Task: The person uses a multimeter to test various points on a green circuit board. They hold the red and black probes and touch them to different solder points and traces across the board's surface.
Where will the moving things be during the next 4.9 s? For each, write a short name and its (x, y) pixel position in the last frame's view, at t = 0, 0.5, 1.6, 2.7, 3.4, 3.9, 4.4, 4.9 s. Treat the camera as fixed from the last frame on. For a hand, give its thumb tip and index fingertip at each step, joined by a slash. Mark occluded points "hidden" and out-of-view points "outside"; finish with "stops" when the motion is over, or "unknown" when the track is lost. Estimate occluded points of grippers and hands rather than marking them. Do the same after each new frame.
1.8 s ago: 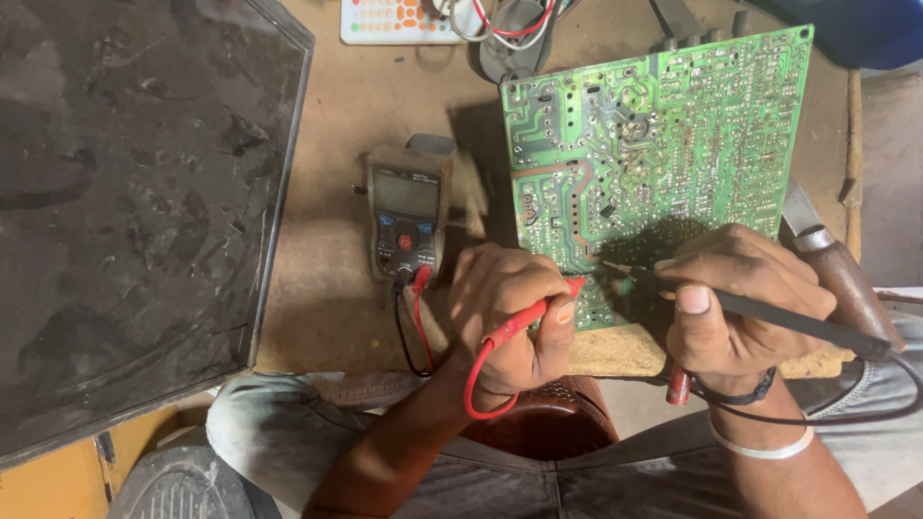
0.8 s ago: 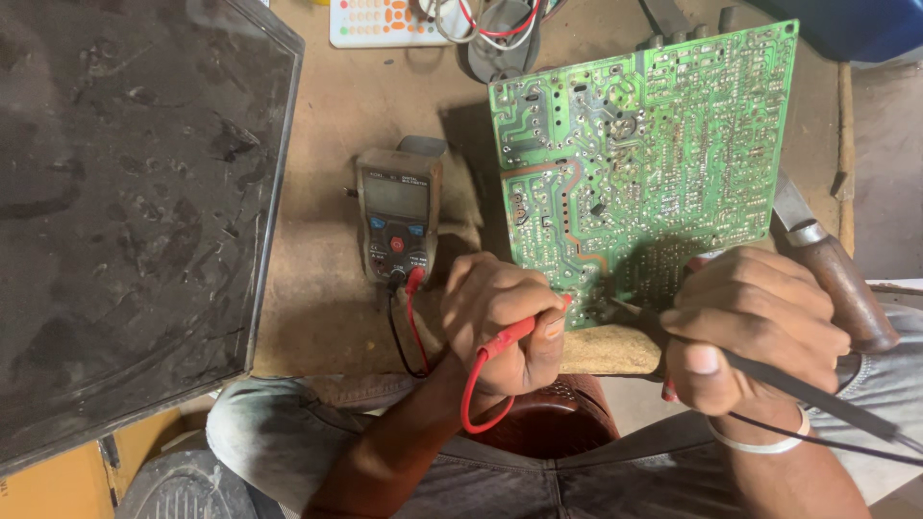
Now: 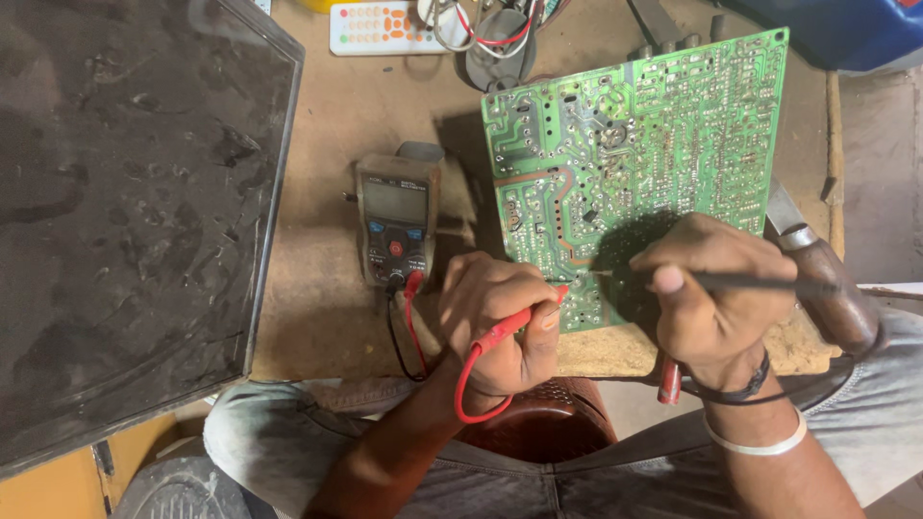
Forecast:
red multimeter probe: (519, 319) (510, 310) (506, 327) (495, 295) (492, 294) (494, 280) stops
black multimeter probe: (721, 281) (719, 280) (732, 273) (725, 288) (730, 298) stops
left hand: (555, 300)/(545, 285) (548, 291)/(540, 281) (545, 306)/(539, 291) (519, 291)/(519, 290) (527, 290)/(520, 286) (527, 274)/(524, 277) stops
right hand: (661, 259)/(650, 264) (653, 258)/(652, 263) (669, 252)/(657, 261) (668, 270)/(650, 275) stops

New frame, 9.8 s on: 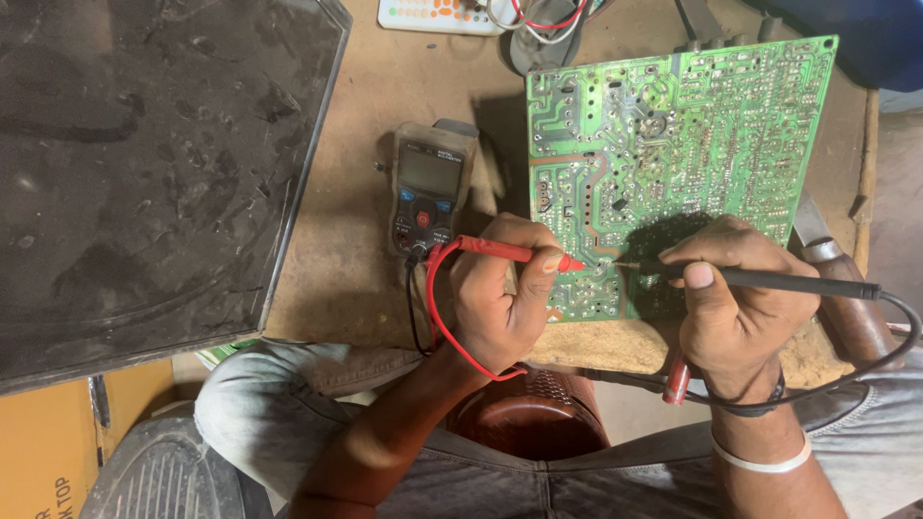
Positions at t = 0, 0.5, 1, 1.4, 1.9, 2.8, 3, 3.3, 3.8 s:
red multimeter probe: (522, 254) (523, 264) (530, 270) stops
black multimeter probe: (754, 280) (750, 302) (749, 323) (734, 321) (739, 326) (742, 330) (741, 329) (743, 329) (745, 342)
left hand: (556, 248)/(549, 244) (543, 257)/(542, 255) (549, 266)/(547, 256) (550, 267)/(545, 258) (549, 270)/(549, 262) (555, 272)/(550, 263) stops
right hand: (694, 254)/(678, 253) (675, 266)/(667, 255) (709, 291)/(705, 279) (698, 298)/(696, 283) (703, 304)/(700, 288) (705, 302)/(702, 289) (704, 302)/(701, 287) (707, 301)/(705, 289) (708, 309)/(704, 296)

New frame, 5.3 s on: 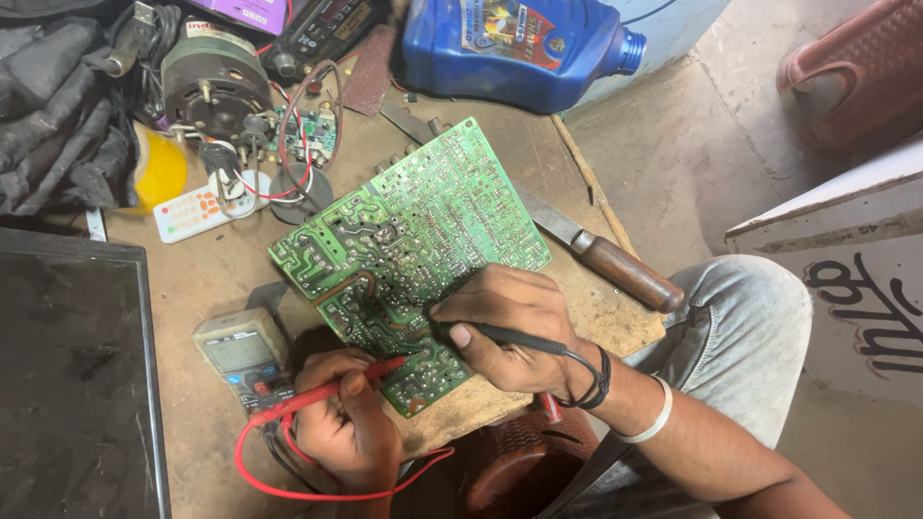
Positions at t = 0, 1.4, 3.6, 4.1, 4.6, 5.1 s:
red multimeter probe: (332, 388) (330, 387) (338, 373) (352, 387) (346, 374) (334, 379)
black multimeter probe: (495, 333) (485, 324) (449, 324) (460, 325) (450, 326) (445, 330)
left hand: (353, 369)/(357, 360) (349, 376)/(349, 361) (336, 370)/(321, 353) (354, 383)/(340, 366) (349, 368)/(341, 362) (329, 374)/(324, 374)
right hand: (453, 326)/(444, 313) (454, 322)/(442, 301) (453, 367)/(435, 371) (461, 353)/(439, 357) (462, 364)/(436, 364) (454, 365)/(434, 369)

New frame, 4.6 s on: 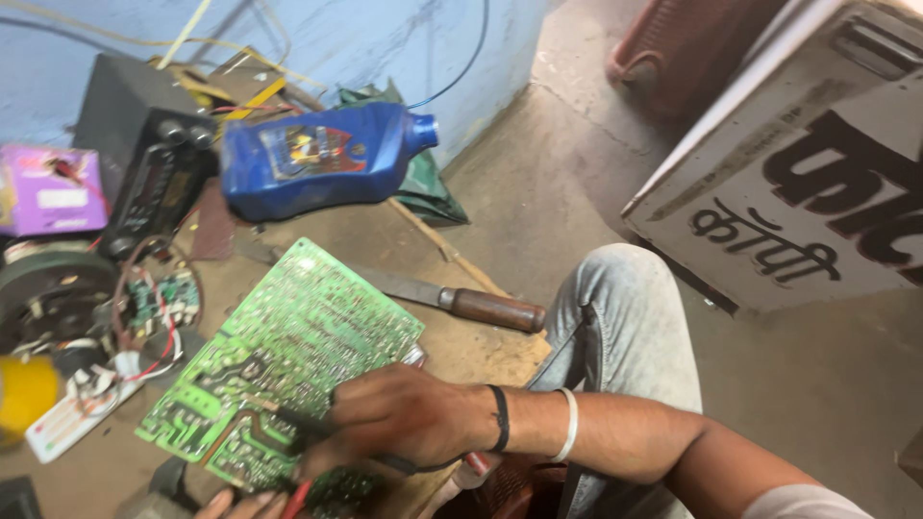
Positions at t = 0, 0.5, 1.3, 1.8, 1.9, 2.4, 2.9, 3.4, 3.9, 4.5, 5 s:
red multimeter probe: (297, 499) (299, 504) outside (289, 518) (292, 518) outside outside outside outside outside outside
black multimeter probe: (320, 431) (313, 439) (325, 442) (324, 434) (329, 432) (332, 435) (331, 435) (324, 400) (324, 440) (341, 416) (358, 395)
left hand: (299, 491)/(288, 489) (292, 502)/(287, 504) (322, 496)/(303, 502) (322, 492)/(292, 492) (323, 491)/(295, 496) (315, 494)/(293, 500) (312, 487)/(282, 493) (258, 506)/(232, 502) (240, 499)/(212, 502) (231, 493)/(207, 494) (227, 505)/(215, 495)
right hand: (346, 461)/(313, 475) (336, 467)/(306, 483) (344, 473)/(321, 481) (345, 467)/(324, 475) (344, 467)/(323, 475) (338, 472)/(320, 473) (337, 475)/(323, 473) (292, 452)/(288, 411) (279, 448)/(276, 419) (294, 429)/(302, 409) (307, 404)/(316, 384)

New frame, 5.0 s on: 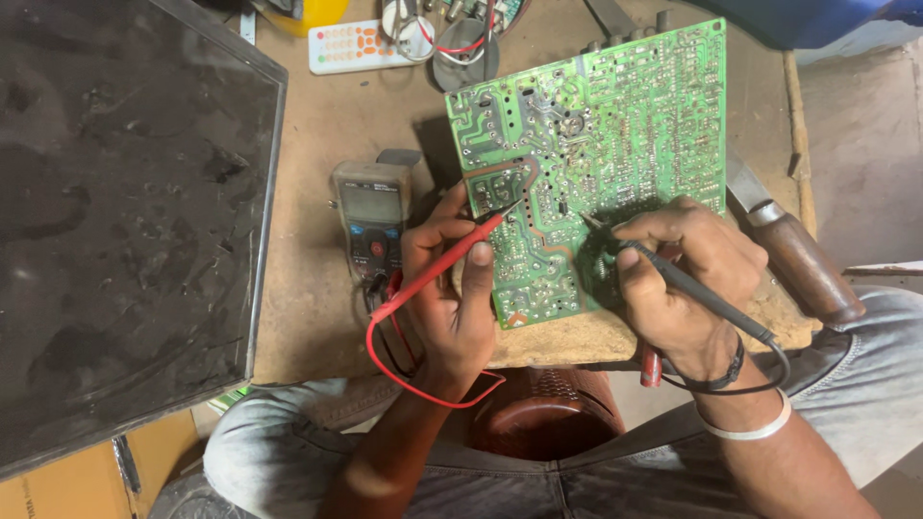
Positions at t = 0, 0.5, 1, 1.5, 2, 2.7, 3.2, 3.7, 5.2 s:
red multimeter probe: (444, 259) (444, 266) (444, 266) (445, 266) (445, 265) (445, 265) (447, 269) (452, 265) (447, 278)
black multimeter probe: (681, 280) (677, 253) (677, 223) (676, 237) (676, 245) (678, 243) (680, 249) (691, 259) (723, 254)
right hand: (627, 240)/(635, 228) (634, 218)/(650, 191) (651, 195)/(661, 172) (648, 201)/(653, 177) (641, 204)/(650, 180) (645, 204)/(654, 178) (650, 209)/(659, 185) (660, 225)/(672, 196) (684, 220)/(711, 189)

